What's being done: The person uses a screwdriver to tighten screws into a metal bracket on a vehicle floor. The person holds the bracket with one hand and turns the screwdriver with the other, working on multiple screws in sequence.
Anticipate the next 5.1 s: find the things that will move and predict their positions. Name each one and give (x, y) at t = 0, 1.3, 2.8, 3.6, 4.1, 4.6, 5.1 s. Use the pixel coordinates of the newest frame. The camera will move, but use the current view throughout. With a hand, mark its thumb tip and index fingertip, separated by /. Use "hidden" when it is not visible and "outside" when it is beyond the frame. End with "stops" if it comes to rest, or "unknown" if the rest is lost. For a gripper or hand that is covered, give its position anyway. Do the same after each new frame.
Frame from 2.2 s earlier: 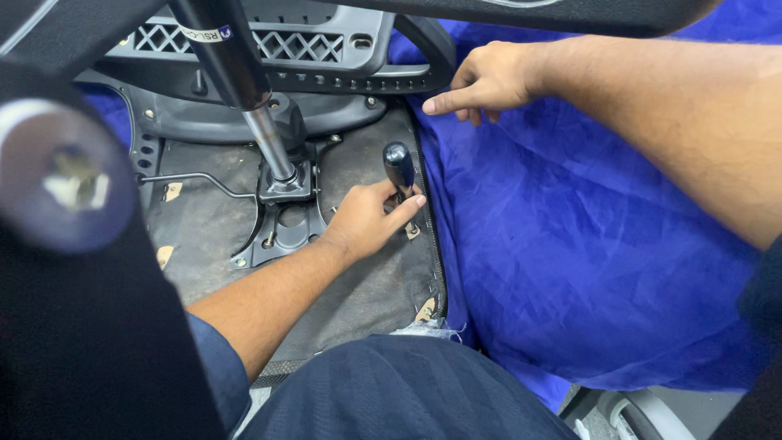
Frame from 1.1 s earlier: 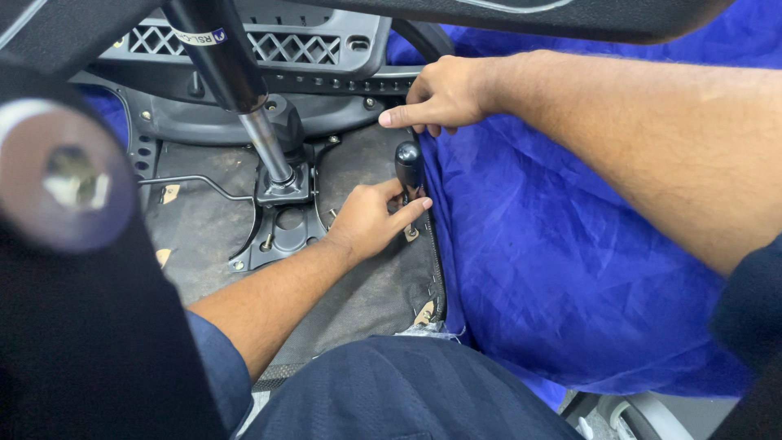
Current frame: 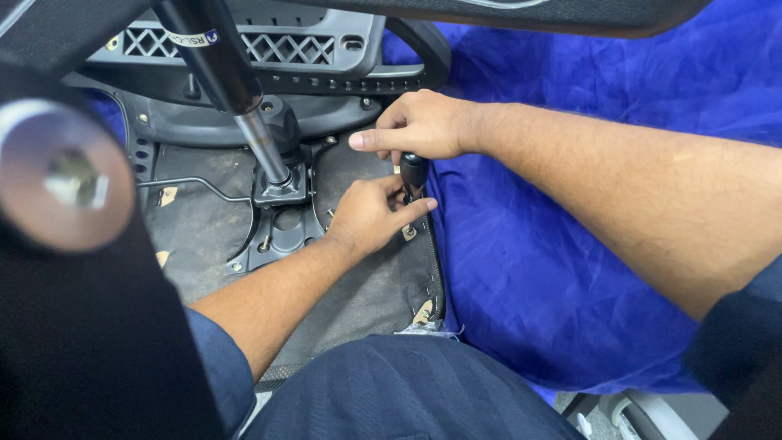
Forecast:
screwdriver with dark blue handle: (414, 180) (420, 177) (424, 182) (425, 185) (424, 182) (433, 185) (426, 187)
left hand: (433, 208)/(404, 208) (424, 205)/(410, 197) (428, 207)/(414, 199) (429, 207)/(418, 198) (429, 208)/(416, 190) (432, 211)/(418, 194) (428, 212)/(416, 202)
right hand: (356, 144)/(391, 158) (370, 158)/(407, 158) (389, 184)/(436, 163) (404, 196)/(439, 175) (381, 174)/(424, 187) (419, 205)/(436, 185) (399, 202)/(431, 184)

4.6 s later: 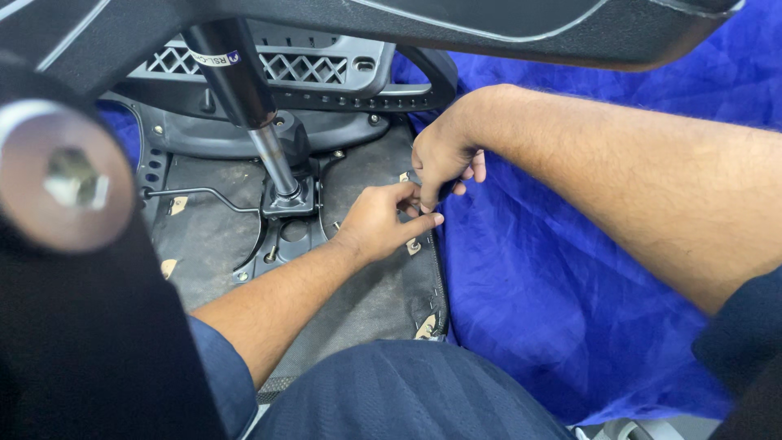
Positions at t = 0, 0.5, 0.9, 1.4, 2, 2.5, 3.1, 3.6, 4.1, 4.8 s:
right hand: (427, 215)/(443, 196) (407, 212)/(438, 194) (404, 181)/(434, 202) (418, 203)/(435, 200) (417, 203)/(432, 190) (418, 198)/(437, 191) (400, 178)/(426, 185) (427, 197)/(439, 189) (405, 183)/(433, 192) (418, 198)/(430, 190)

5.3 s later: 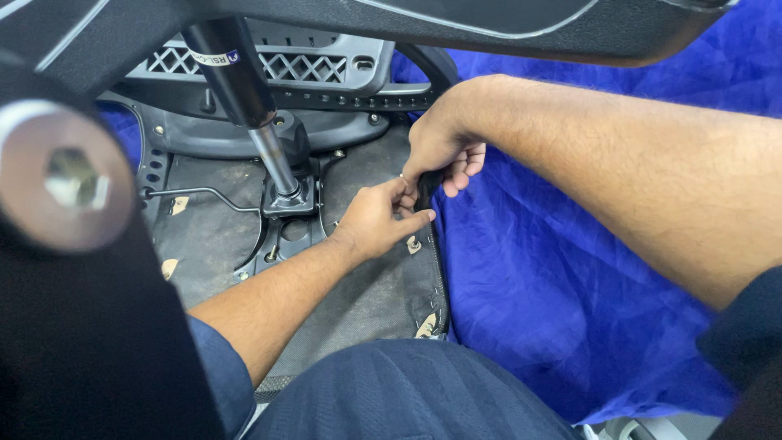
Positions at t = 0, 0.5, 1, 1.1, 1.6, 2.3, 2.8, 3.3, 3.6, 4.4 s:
left hand: (429, 220)/(411, 206) (423, 223)/(413, 211) (426, 224)/(412, 206) (425, 225)/(411, 206) (426, 224)/(414, 211) (430, 224)/(411, 209) (422, 222)/(409, 213) (425, 222)/(412, 210) (426, 222)/(412, 207) (401, 258)/(415, 215)

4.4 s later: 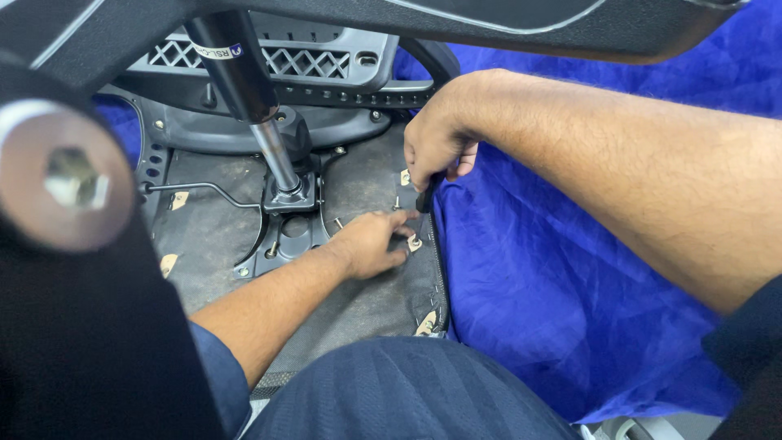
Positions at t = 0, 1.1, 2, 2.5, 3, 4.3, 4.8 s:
screwdriver with dark blue handle: (425, 198) (425, 200) (424, 199) (428, 195) (425, 197) (412, 202) (408, 206)
left hand: (401, 255)/(416, 211) (414, 253)/(401, 221) (402, 263)/(407, 230) (416, 260)/(416, 240) (421, 266)/(412, 243) (420, 259)/(411, 243) (413, 242)/(419, 234)
right hand: (418, 190)/(427, 190) (417, 194)/(423, 185) (432, 193)/(423, 176) (412, 170)/(439, 184) (422, 190)/(429, 175) (401, 200)/(387, 190) (384, 206)/(377, 198)

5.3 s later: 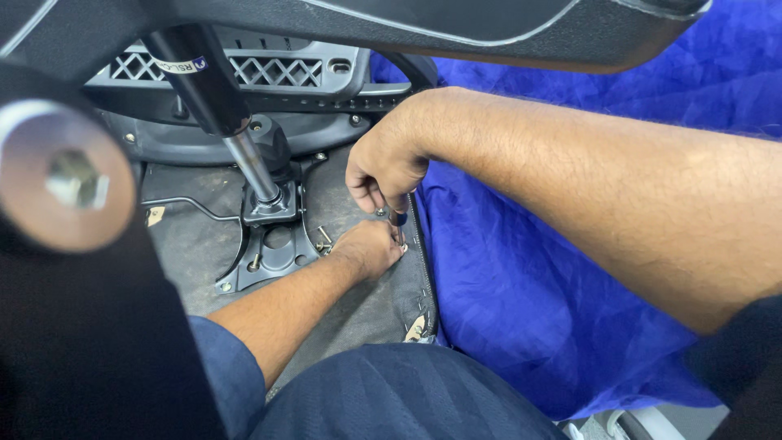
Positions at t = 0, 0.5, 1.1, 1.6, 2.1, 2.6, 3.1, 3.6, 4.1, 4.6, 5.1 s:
right hand: (405, 220)/(374, 214) (377, 211)/(377, 216) (382, 222)/(376, 212) (383, 222)/(365, 204) (380, 198)/(358, 181) (368, 201)/(357, 191) (375, 198)/(361, 185) (379, 201)/(358, 190) (385, 204)/(362, 184) (355, 192)/(358, 190) (372, 186)/(404, 181)

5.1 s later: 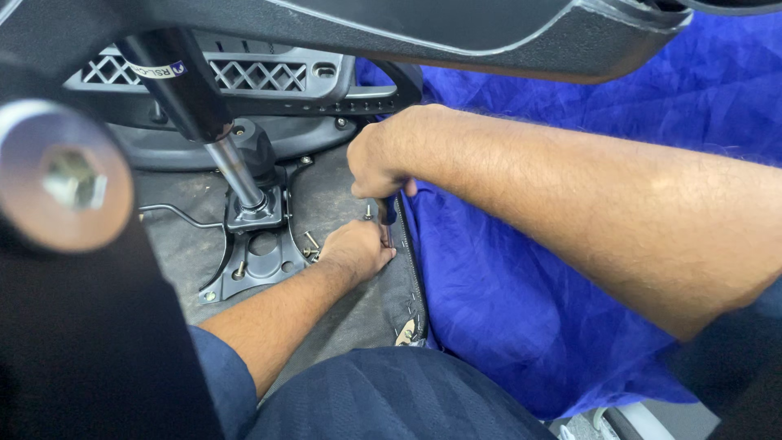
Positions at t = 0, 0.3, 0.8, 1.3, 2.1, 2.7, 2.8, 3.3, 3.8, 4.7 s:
right hand: (361, 192)/(394, 187) (380, 207)/(388, 193) (370, 207)/(367, 200) (368, 216)/(363, 193) (372, 200)/(369, 198) (359, 216)/(364, 194) (335, 204)/(354, 190) (383, 211)/(364, 189) (366, 200)/(352, 184) (376, 207)/(372, 203)

